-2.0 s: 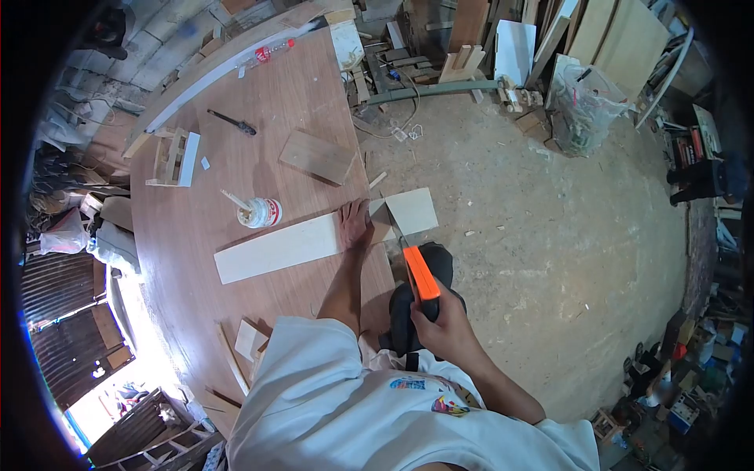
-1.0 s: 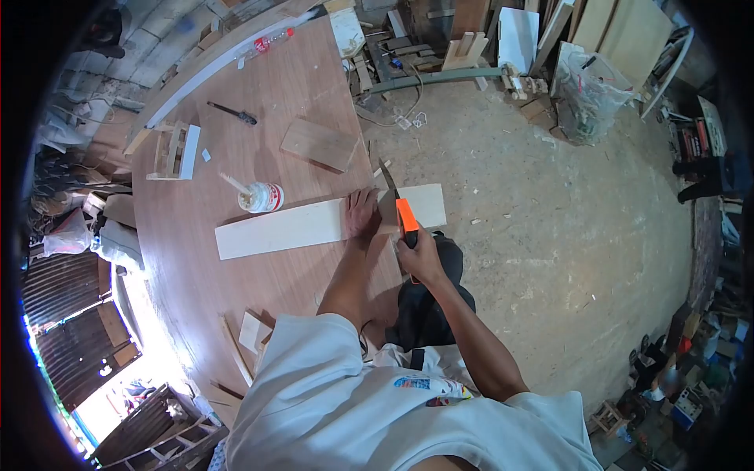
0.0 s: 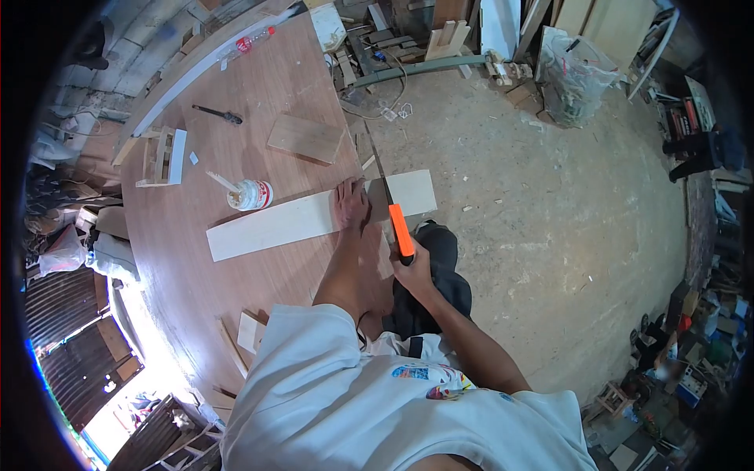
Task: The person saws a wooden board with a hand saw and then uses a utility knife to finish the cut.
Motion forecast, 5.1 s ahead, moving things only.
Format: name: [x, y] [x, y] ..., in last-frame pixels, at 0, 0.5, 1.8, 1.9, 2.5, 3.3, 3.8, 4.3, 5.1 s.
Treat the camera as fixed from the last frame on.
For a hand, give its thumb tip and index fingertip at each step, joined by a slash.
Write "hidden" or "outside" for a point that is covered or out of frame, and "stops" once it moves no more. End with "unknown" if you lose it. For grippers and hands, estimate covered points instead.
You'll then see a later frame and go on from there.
hand saw with orange and black handle: [394, 210] [403, 209] [398, 209] [391, 206] [395, 206] [405, 218] [406, 221] [412, 230] [388, 193]
right hand: [393, 251]/[397, 251] [403, 249]/[406, 240] [402, 251]/[401, 240] [392, 239]/[392, 229] [400, 242]/[398, 235] [409, 258]/[408, 248] [410, 258]/[411, 249] [414, 263]/[413, 256] [386, 219]/[385, 212]

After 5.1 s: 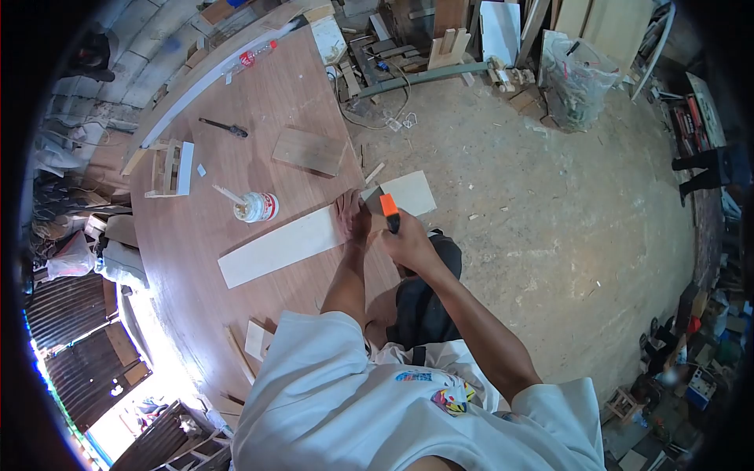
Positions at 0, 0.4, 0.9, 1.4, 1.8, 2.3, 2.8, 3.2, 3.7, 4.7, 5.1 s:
hand saw with orange and black handle: [388, 205] [389, 205] [395, 213] [404, 231] [392, 220] [399, 219] [400, 220] [407, 236] [405, 235] [408, 241] [407, 240]
right hand: [386, 231]/[385, 224] [387, 222]/[389, 218] [396, 245]/[394, 230] [404, 277]/[409, 262] [394, 258]/[394, 242] [404, 255]/[406, 244] [403, 256]/[403, 241] [410, 279]/[410, 265] [405, 271]/[405, 253] [410, 286]/[408, 269] [409, 284]/[405, 263]

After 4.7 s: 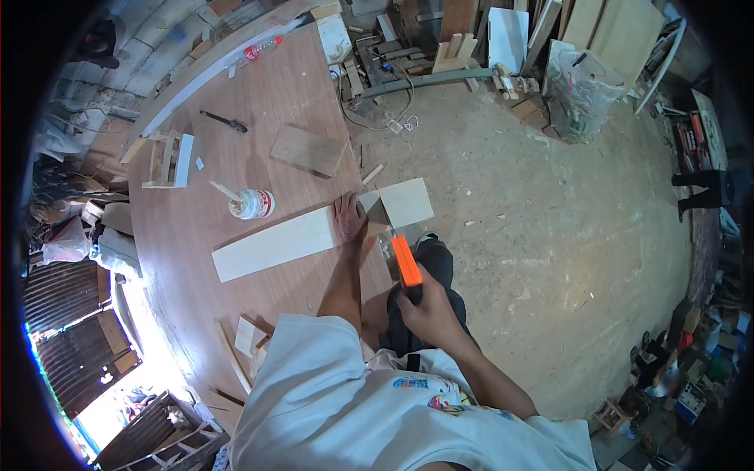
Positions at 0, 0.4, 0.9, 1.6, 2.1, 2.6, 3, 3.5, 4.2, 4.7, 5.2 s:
hand saw with orange and black handle: [402, 248] [400, 248] [399, 251] [403, 248] [408, 265] [409, 255] [392, 222] [385, 207] [394, 225] [385, 206] [387, 208]
right hand: [401, 293]/[400, 276] [400, 292]/[397, 270] [398, 295]/[397, 274] [403, 288]/[403, 263] [413, 311]/[411, 286] [410, 299]/[411, 275] [391, 259]/[393, 239] [382, 229]/[386, 220] [392, 256]/[393, 242] [385, 230]/[387, 221] [386, 235]/[387, 222]

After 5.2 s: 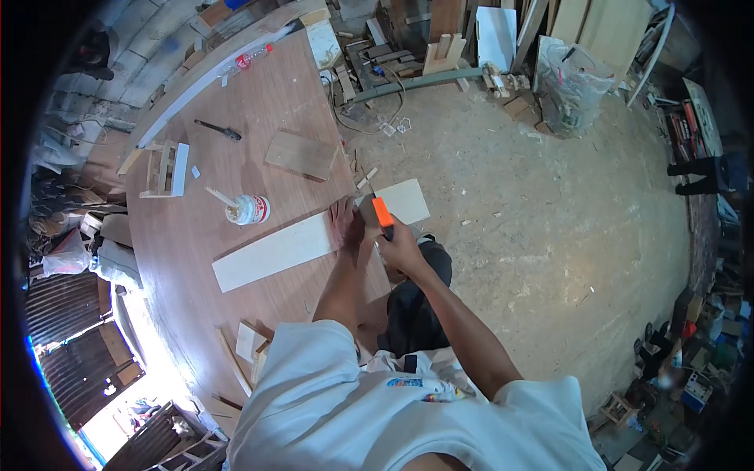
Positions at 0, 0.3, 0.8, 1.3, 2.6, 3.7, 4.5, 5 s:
hand saw with orange and black handle: [379, 207] [394, 237] [386, 219] [381, 213] [395, 231] [383, 200] [390, 221] [391, 219]
right hand: [380, 234]/[381, 222] [395, 274]/[393, 260] [388, 250]/[387, 238] [379, 239]/[383, 227] [397, 260]/[395, 240] [372, 199]/[377, 207] [379, 220]/[382, 222] [381, 223]/[381, 227]

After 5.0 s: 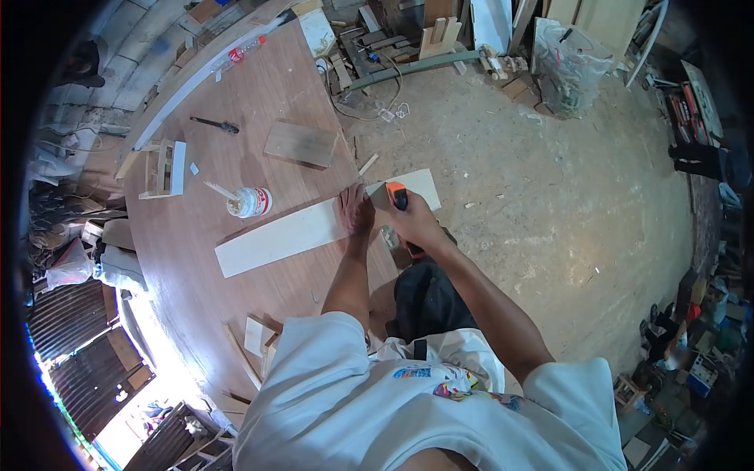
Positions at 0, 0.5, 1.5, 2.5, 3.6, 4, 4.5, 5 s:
hand saw with orange and black handle: [397, 203] [400, 206] [390, 192] [381, 186] [386, 189] [387, 184] [399, 195] [393, 190]
right hand: [387, 208]/[387, 212] [393, 209]/[393, 212] [381, 193]/[383, 197] [373, 187]/[373, 189] [376, 196]/[378, 199] [380, 190]/[380, 189] [389, 199]/[391, 198] [386, 193]/[386, 191]

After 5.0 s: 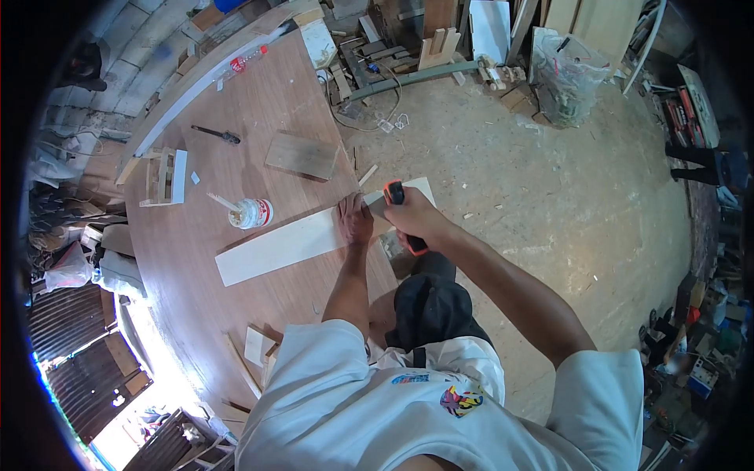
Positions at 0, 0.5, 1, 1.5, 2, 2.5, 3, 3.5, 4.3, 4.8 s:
hand saw with orange and black handle: [395, 205] [386, 189] [391, 200] [410, 247] [412, 270] [409, 241] [410, 244] [407, 243] stops
left hand: [363, 202]/[360, 195] [364, 201]/[363, 196] [363, 203]/[361, 197] [363, 201]/[361, 193] [372, 205]/[361, 190] [382, 225]/[366, 185] stops
right hand: [388, 208]/[387, 205] [374, 189]/[377, 192] [382, 205]/[383, 203] [413, 292]/[412, 280] [415, 319]/[415, 301] [416, 288]/[416, 279] [419, 291]/[417, 279] [411, 285]/[408, 270] [406, 275]/[406, 263] [411, 286]/[410, 270]

